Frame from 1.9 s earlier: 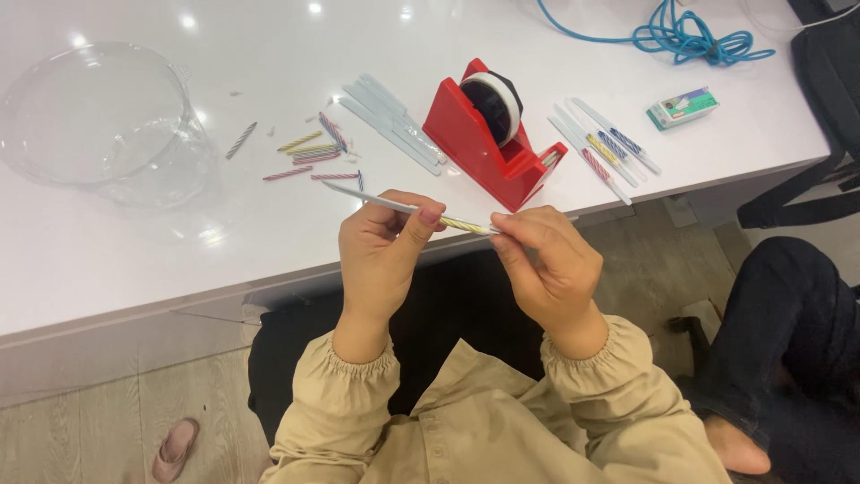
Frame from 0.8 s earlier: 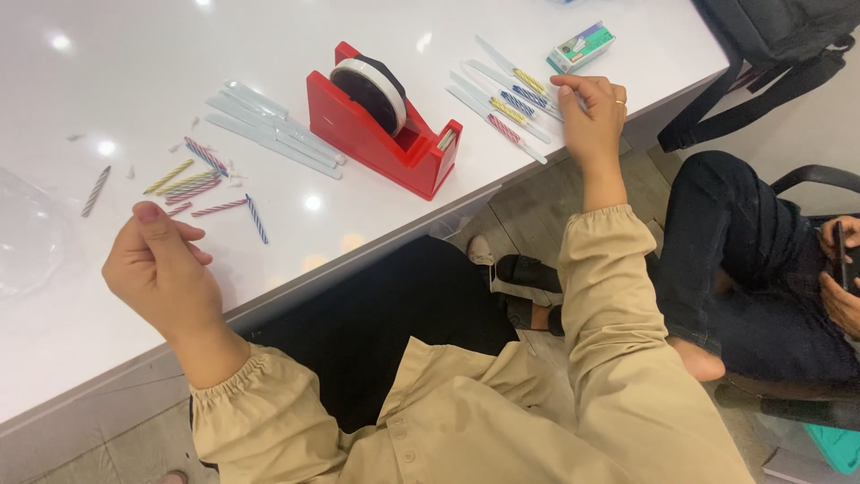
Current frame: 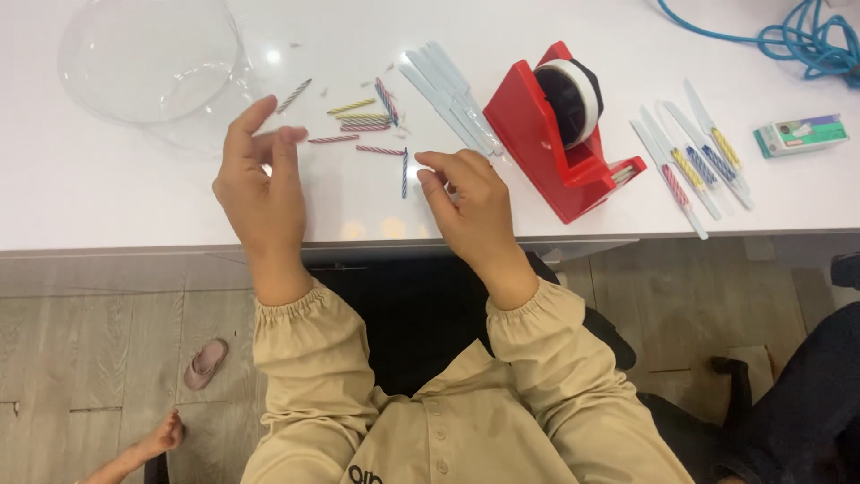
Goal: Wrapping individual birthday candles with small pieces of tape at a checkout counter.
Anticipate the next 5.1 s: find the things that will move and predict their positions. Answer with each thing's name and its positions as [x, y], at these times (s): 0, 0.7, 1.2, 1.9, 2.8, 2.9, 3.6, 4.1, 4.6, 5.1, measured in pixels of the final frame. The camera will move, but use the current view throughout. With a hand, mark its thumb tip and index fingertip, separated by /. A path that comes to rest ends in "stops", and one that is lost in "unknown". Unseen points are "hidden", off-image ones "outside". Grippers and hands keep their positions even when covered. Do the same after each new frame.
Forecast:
blue striped candle: [404, 175] [404, 175] [404, 175] [404, 175] [404, 175] [404, 175] [404, 168] [407, 182] [291, 125] [397, 145]
red striped candle: [379, 149] [379, 149] [379, 149] hidden [364, 149] [365, 149] [344, 149] stops
left hand: [279, 123]/[287, 117] [324, 111]/[343, 113] [312, 112]/[312, 115] [377, 136]/[390, 125] [373, 150]/[376, 149] [373, 149]/[376, 149] [398, 178]/[389, 167] [392, 186]/[393, 179] [288, 125]/[289, 107] [397, 142]/[394, 130]
right hand: [428, 166]/[419, 156] [501, 149]/[473, 120] [495, 151]/[474, 130] [487, 148]/[467, 133] [418, 134]/[413, 131] [421, 133]/[414, 129] [444, 111]/[435, 110] [448, 107]/[439, 110] [445, 123]/[446, 121] [446, 146]/[444, 146]

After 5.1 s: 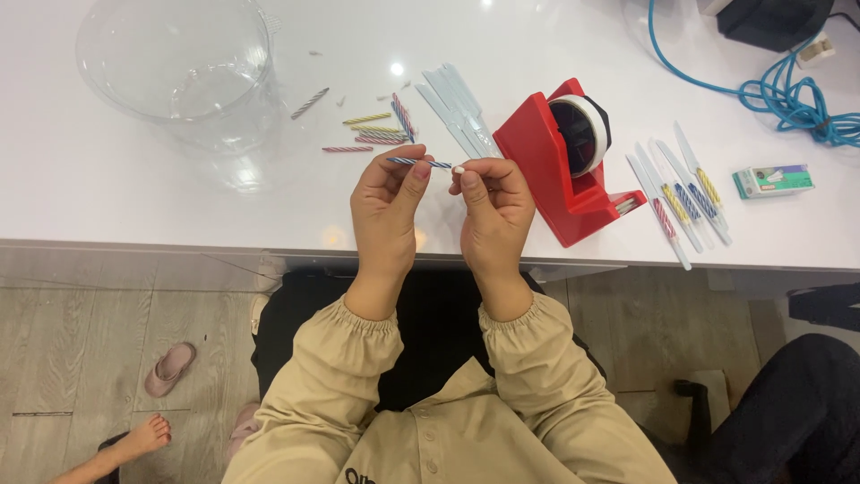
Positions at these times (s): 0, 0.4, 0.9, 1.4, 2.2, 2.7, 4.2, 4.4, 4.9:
blue striped candle: [418, 163] [423, 165] [425, 171] [423, 170] [429, 178] [429, 182] [395, 188] stops
pale blue plastic knife: [447, 124] [447, 124] [447, 124] [447, 124] [447, 124] [447, 124] [447, 124] [447, 124] [425, 129]
left hand: [425, 161]/[421, 148] [431, 165]/[428, 150] [435, 165]/[431, 162] [431, 163]/[428, 162] [440, 169]/[435, 178] [449, 170]/[442, 180] [330, 131]/[347, 153] [354, 141]/[360, 150] [376, 168]/[371, 158]
right hand: [471, 168]/[468, 169] [473, 168]/[468, 168] [476, 167]/[470, 170] [472, 170]/[468, 171] [473, 171]/[470, 172] [469, 173]/[467, 176] [418, 187]/[418, 182] [418, 194]/[413, 186] [438, 167]/[438, 154]

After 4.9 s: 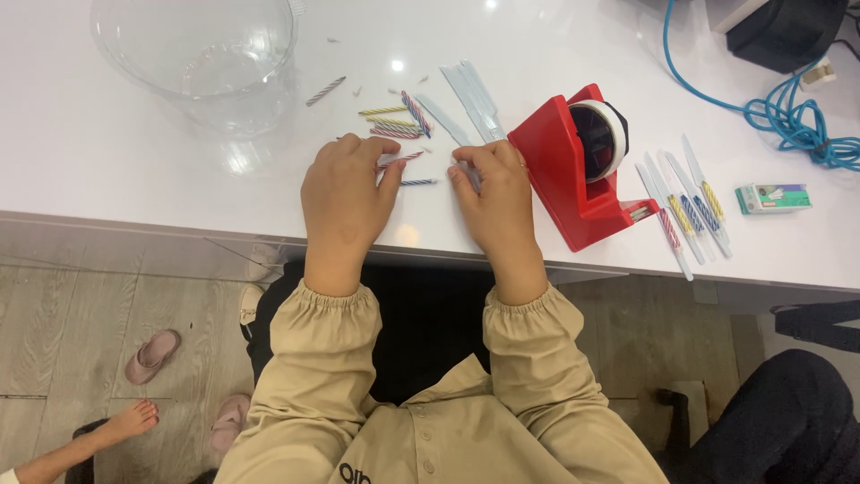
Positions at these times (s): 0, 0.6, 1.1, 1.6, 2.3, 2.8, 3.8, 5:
red striped candle: [415, 110] [415, 110] hidden hidden hidden hidden [451, 159] [446, 170]
left hand: [395, 162]/[389, 152] [386, 133]/[389, 118] [407, 115]/[409, 120] [411, 127]/[409, 130] [411, 127]/[410, 130] [417, 111]/[421, 105] [439, 149]/[435, 143] [452, 161]/[446, 172]
right hand: [457, 165]/[457, 153] [469, 160]/[469, 156] [470, 165]/[465, 144] [471, 166]/[465, 143] [474, 167]/[466, 147] [473, 166]/[463, 152] [482, 166]/[478, 158] [476, 176]/[481, 165]

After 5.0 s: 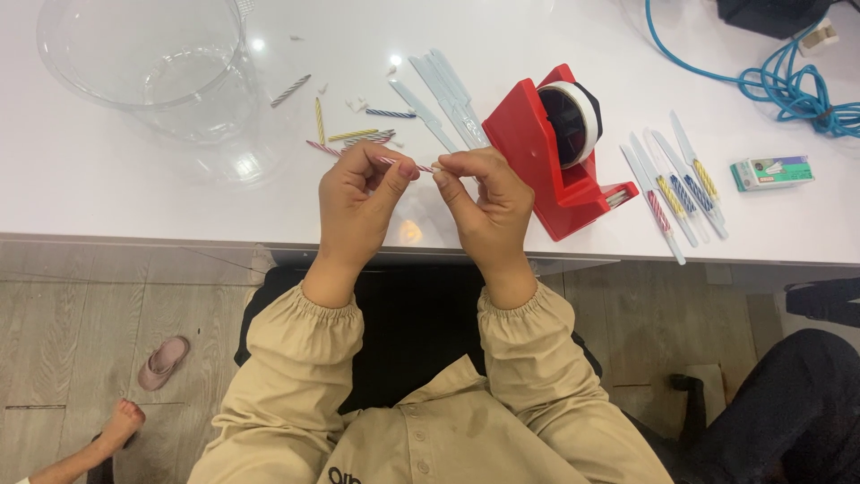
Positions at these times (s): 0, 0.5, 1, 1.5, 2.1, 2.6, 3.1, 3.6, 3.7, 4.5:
red striped candle: hidden hidden hidden [357, 159] [357, 159] [360, 158] [358, 161] [380, 174] [378, 175] [370, 182]
left hand: [412, 155]/[408, 167] [414, 162]/[412, 171] [425, 168]/[420, 170] [296, 130]/[295, 130] [321, 143]/[332, 144] [330, 161]/[338, 158] [367, 157]/[369, 148] [395, 169]/[395, 162] [393, 169]/[395, 165] [390, 168]/[394, 180]
right hand: [437, 169]/[439, 158] [434, 175]/[439, 164] [435, 173]/[447, 146] [434, 168]/[421, 161] [401, 141]/[398, 133] [405, 145]/[402, 143] [418, 144]/[413, 139] [417, 151]/[417, 146] [414, 154]/[415, 150] [402, 159]/[405, 156]

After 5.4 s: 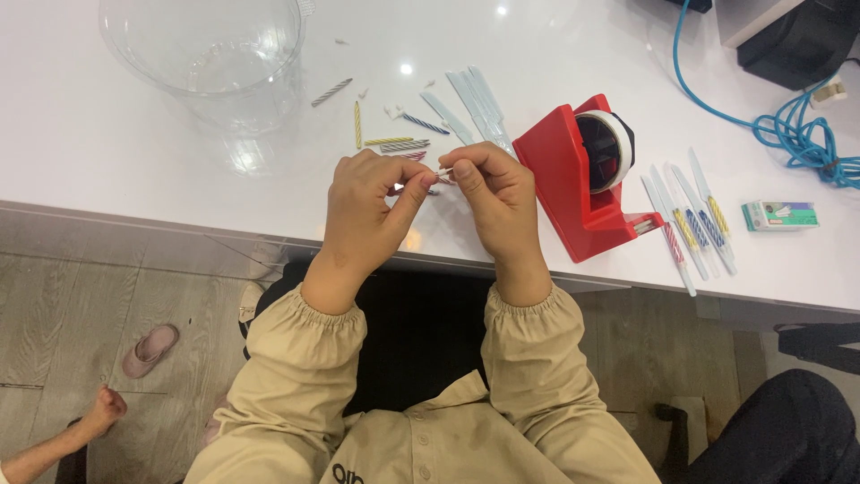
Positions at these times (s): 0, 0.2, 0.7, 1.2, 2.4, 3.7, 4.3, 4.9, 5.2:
red striped candle: [411, 184] [408, 185] [379, 179] [398, 180] [398, 180] [398, 180] [398, 180] hidden hidden
pink striped candle: [415, 156] [415, 156] [415, 156] [384, 167] [352, 118] [355, 101] [414, 112] [417, 124] [414, 127]
left hand: [432, 172]/[433, 184] [430, 171]/[429, 183] [387, 182]/[388, 173] [385, 167]/[386, 159] [381, 122]/[385, 117] [381, 118]/[377, 115] [402, 128]/[400, 124] [415, 138]/[407, 138] [416, 138]/[410, 139]
right hand: [451, 157]/[440, 161] [440, 168]/[439, 163] [467, 150]/[458, 137] [461, 149]/[453, 118] [449, 145]/[449, 145] [429, 146]/[427, 141] [426, 148]/[429, 140] [434, 147]/[434, 141] [433, 148]/[439, 136]

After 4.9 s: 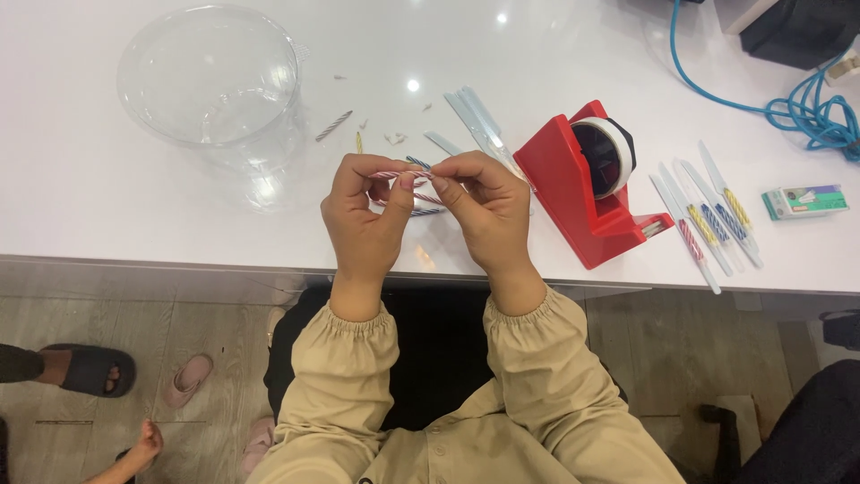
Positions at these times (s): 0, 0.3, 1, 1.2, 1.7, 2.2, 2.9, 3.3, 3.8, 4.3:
left hand: [412, 169]/[406, 169] [414, 169]/[408, 169] [413, 183]/[413, 182] [416, 184]/[418, 185] [420, 174]/[423, 182] [417, 175]/[417, 194] [418, 174]/[424, 188] [419, 175]/[424, 186] [421, 176]/[426, 185] [393, 165]/[411, 177]

